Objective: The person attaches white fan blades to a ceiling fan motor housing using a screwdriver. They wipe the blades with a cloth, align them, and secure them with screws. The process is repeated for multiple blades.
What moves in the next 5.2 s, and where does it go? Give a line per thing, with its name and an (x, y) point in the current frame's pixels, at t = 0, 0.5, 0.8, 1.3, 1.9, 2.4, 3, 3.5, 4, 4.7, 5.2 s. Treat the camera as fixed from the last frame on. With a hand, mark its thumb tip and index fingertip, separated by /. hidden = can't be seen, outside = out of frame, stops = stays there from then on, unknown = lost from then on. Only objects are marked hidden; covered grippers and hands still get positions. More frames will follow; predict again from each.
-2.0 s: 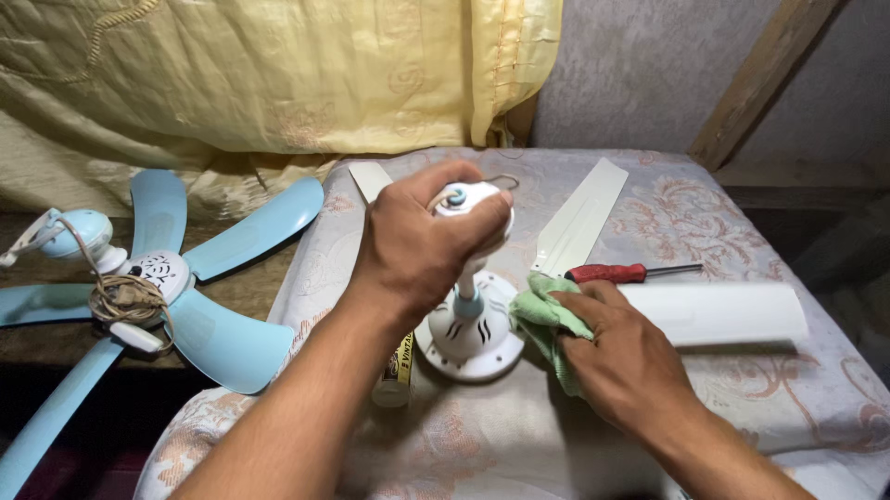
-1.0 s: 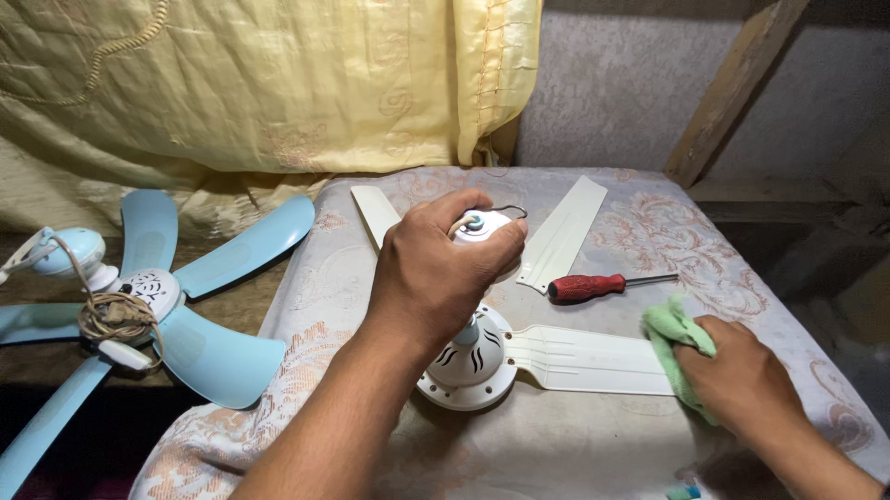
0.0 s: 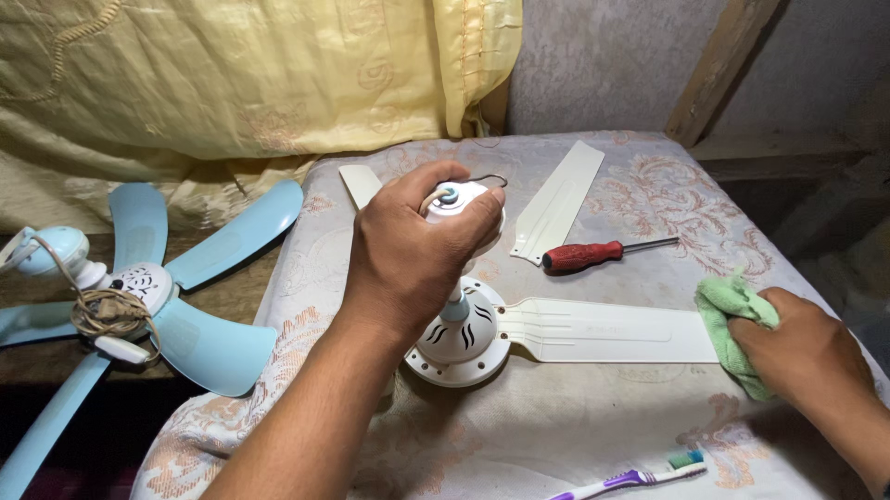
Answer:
white ceiling fan: (456, 314) (460, 312) (463, 313) (467, 314) (461, 318) (460, 323) (458, 324) (458, 327) (463, 324) (468, 322) (472, 324)
green cloth: (733, 326) (731, 333) (625, 332) (604, 354) (734, 318) (617, 326) (715, 302) (525, 325) (656, 306) (600, 319) (582, 318)
left hand: (499, 196)/(480, 190) (503, 198)/(474, 185) (507, 193)/(471, 176) (509, 198)/(475, 179) (498, 196)/(463, 184) (499, 202)/(464, 186) (502, 202)/(464, 183) (501, 203)/(463, 181) (507, 204)/(470, 186) (504, 204)/(468, 185) (508, 213)/(471, 192)
right hand: (739, 332)/(760, 323) (732, 335)/(769, 314) (625, 353)/(642, 312) (612, 381)/(609, 340) (741, 330)/(757, 299) (624, 342)/(627, 299) (713, 301)/(721, 295) (531, 334)/(535, 300) (655, 307)/(657, 296) (604, 322)/(607, 295) (590, 321)/(585, 296)

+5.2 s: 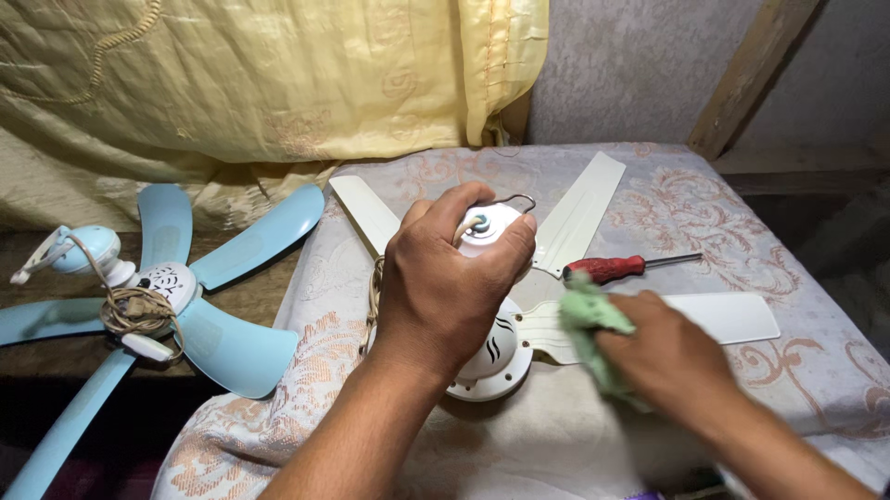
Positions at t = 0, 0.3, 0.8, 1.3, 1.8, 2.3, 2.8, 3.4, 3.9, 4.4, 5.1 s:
white ceiling fan: (488, 336) (486, 338) (478, 342) (467, 347) (465, 350) (471, 344) (463, 313) (462, 328) (442, 292) (360, 230) (345, 232)
green cloth: (595, 333) (690, 321) (542, 353) (520, 343) (524, 357) (528, 342) (513, 330) (524, 365) (610, 301) (635, 307) (577, 334)
left hand: (529, 227)/(491, 204) (530, 228)/(494, 205) (520, 223)/(484, 199) (524, 227)/(484, 194) (517, 227)/(481, 199) (522, 226)/(488, 198) (311, 199)/(340, 226) (478, 333)/(462, 317) (448, 280)/(447, 255) (347, 177)/(343, 185) (328, 181)/(325, 198)
right hand: (604, 336)/(599, 311) (688, 318)/(693, 307) (536, 332)/(545, 320) (511, 322)/(521, 293) (516, 353)/(533, 322) (520, 326)/(532, 303) (520, 329)/(531, 302) (524, 371)/(524, 331) (608, 290)/(594, 276) (628, 294)/(624, 280) (554, 288)/(566, 280)

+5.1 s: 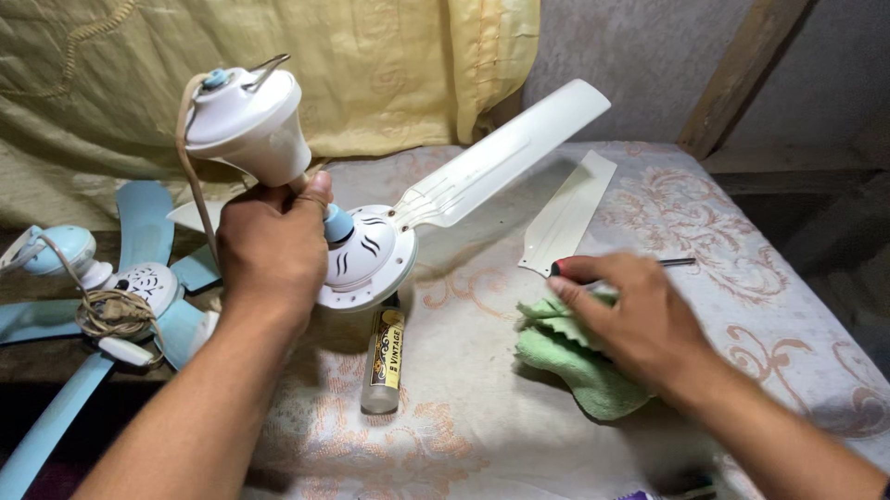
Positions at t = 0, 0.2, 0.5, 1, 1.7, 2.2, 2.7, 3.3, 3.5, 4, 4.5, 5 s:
white ceiling fan: (341, 233) (337, 234) (315, 221) (287, 214) (357, 222) (348, 219) (293, 217) (294, 219) (295, 213) (242, 196) (234, 193) (326, 191)
detached white fan blade: (569, 212) (569, 212) (576, 194) (640, 203) (692, 236) (676, 238) stops
small spray bottle with yellow label: (384, 356) (384, 356) (384, 356) (384, 356) (384, 356) (384, 356) (379, 345) (459, 265) (482, 248) (413, 255) stops
left hand: (324, 180)/(320, 197) (318, 183)/(312, 201) (292, 166)/(295, 184) (254, 154)/(268, 178) (341, 167)/(335, 187) (332, 163)/(326, 182) (273, 158)/(274, 179) (275, 156)/(275, 171) (274, 153)/(277, 176) (190, 125)/(215, 154) (172, 123)/(198, 145) (285, 113)/(305, 147)
right hand: (559, 293)/(570, 284) (552, 258)/(563, 210) (529, 280)/(522, 239) (570, 265)/(581, 240) (656, 277)/(666, 276) (591, 268)/(600, 244) (363, 413)/(364, 327) (476, 306)/(471, 264) (496, 290)/(492, 249) (394, 323)/(371, 283) (408, 299)/(399, 305) (572, 244)/(591, 256)

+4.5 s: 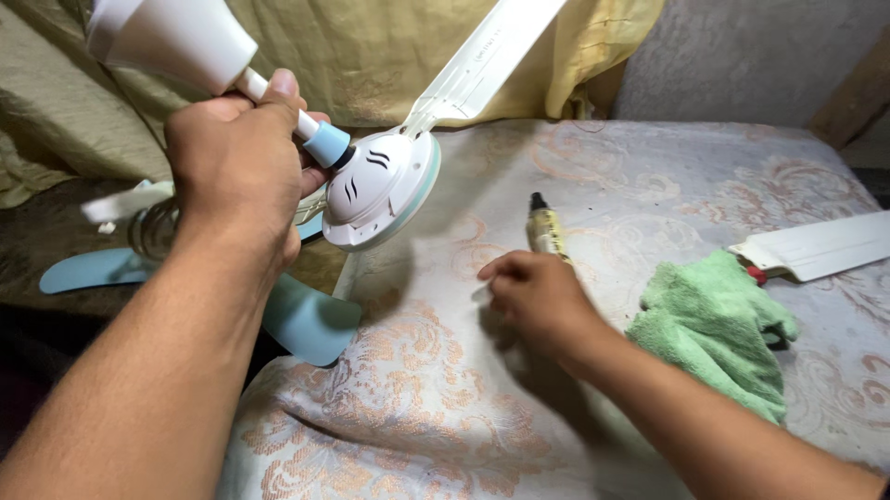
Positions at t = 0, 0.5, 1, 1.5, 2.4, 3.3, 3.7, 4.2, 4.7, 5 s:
white ceiling fan: (338, 156) (437, 159) (460, 174) (465, 177) (504, 186) (577, 292) (579, 269) (611, 229) (592, 244) (585, 247)
green cloth: (713, 333) (713, 333) (746, 256) (758, 254) (761, 245) (813, 281) (755, 284) (757, 279) (740, 284) (733, 278)
left hand: (287, 75)/(307, 102) (403, 68)/(417, 109) (437, 91)/(447, 130) (443, 97)/(451, 133) (493, 107)/(487, 142) (582, 268)/(595, 284) (567, 270)/(593, 267) (606, 211)/(624, 207) (585, 215)/(599, 208) (578, 219)/(569, 217)
right hand: (495, 283)/(483, 288) (693, 240)/(713, 256) (823, 190)/(779, 211) (836, 234)/(836, 259) (747, 306)/(748, 316) (876, 270)/(870, 279) (759, 330)/(768, 330) (756, 331)/(764, 328) (779, 313)/(773, 299) (731, 325)/(762, 274)

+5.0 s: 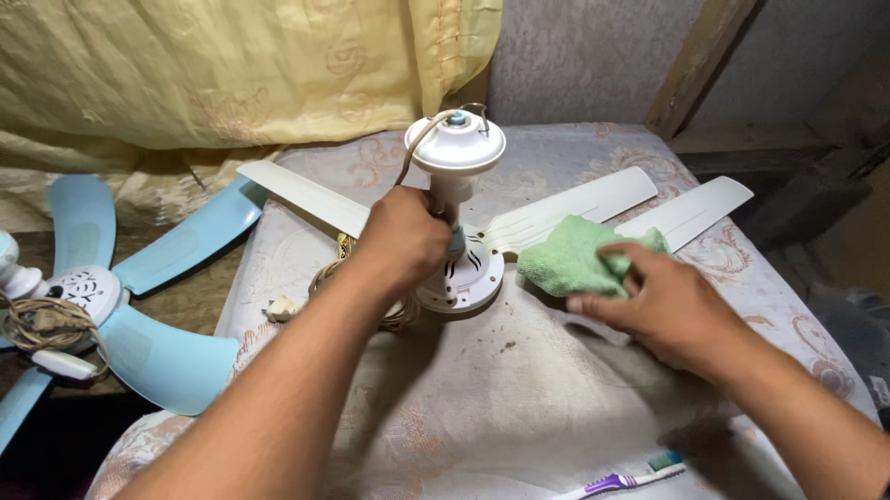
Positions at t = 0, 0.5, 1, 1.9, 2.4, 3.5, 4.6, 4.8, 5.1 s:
white ceiling fan: (456, 247) (455, 245) (455, 245) (455, 245) (455, 245) (455, 245) (435, 216) (411, 210) (402, 229)
green cloth: (581, 258) (608, 289) (500, 309) (510, 390) (552, 448) (520, 488) stops
detached white fan blade: (687, 215) (687, 215) (687, 215) (682, 202) (733, 173) (678, 246) (725, 233) (726, 260) (712, 259)
left hand: (445, 222)/(441, 221) (463, 254)/(457, 261) (465, 308)/(478, 287) (465, 422)/(477, 350) (501, 466)/(514, 402) (431, 248)/(443, 258) (427, 178)/(434, 160) (403, 158)/(408, 147) (385, 181)/(401, 174)
right hand: (589, 300)/(609, 251) (620, 257)/(601, 261) (600, 246)/(578, 260) (667, 240)/(680, 247) (721, 226)/(737, 240) (664, 296)/(686, 313) (677, 277)/(696, 288) (670, 284)/(694, 298) (646, 286)/(650, 306)

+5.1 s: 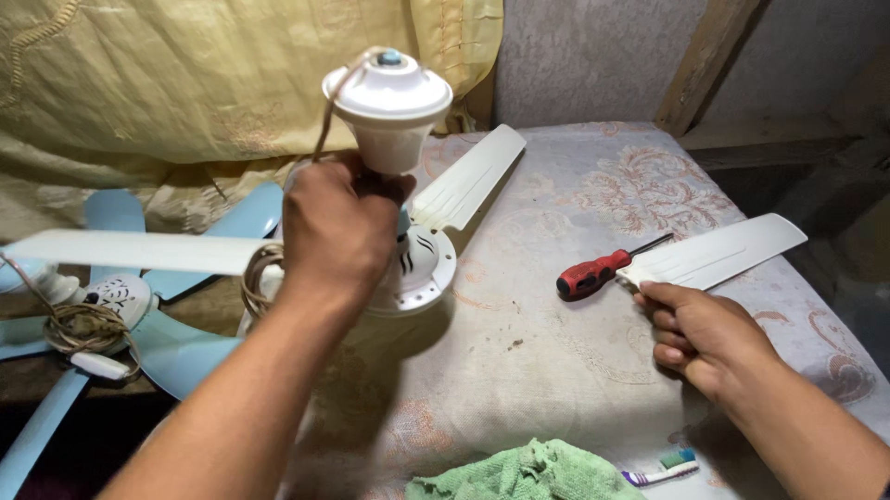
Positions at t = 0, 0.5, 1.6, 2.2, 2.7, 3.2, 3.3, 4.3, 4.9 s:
white ceiling fan: (400, 236) (437, 274) (437, 279) (436, 291) (444, 276) stops
detached white fan blade: (713, 256) (717, 262) (717, 262) (717, 262) (717, 262) (725, 251) (727, 258) (714, 252) (711, 237)
red-handled screwdriver: (605, 269) (605, 269) (605, 269) (605, 269) (605, 269) (605, 269) (603, 268) (540, 226) (535, 223)
left hand: (381, 190)/(398, 183) (420, 246)/(429, 231) (432, 245)/(444, 240) (434, 258)/(427, 254) (436, 241)/(437, 234) (441, 241)/(433, 245) (437, 247)/(435, 245) (441, 236)/(441, 235) (440, 240)/(434, 242)
right hand: (647, 284)/(651, 304) (587, 304)/(592, 317) outside outside (565, 454)/(566, 467) (592, 264)/(610, 317) (575, 264)/(598, 314) (526, 224)/(539, 251) (666, 319)/(637, 260)

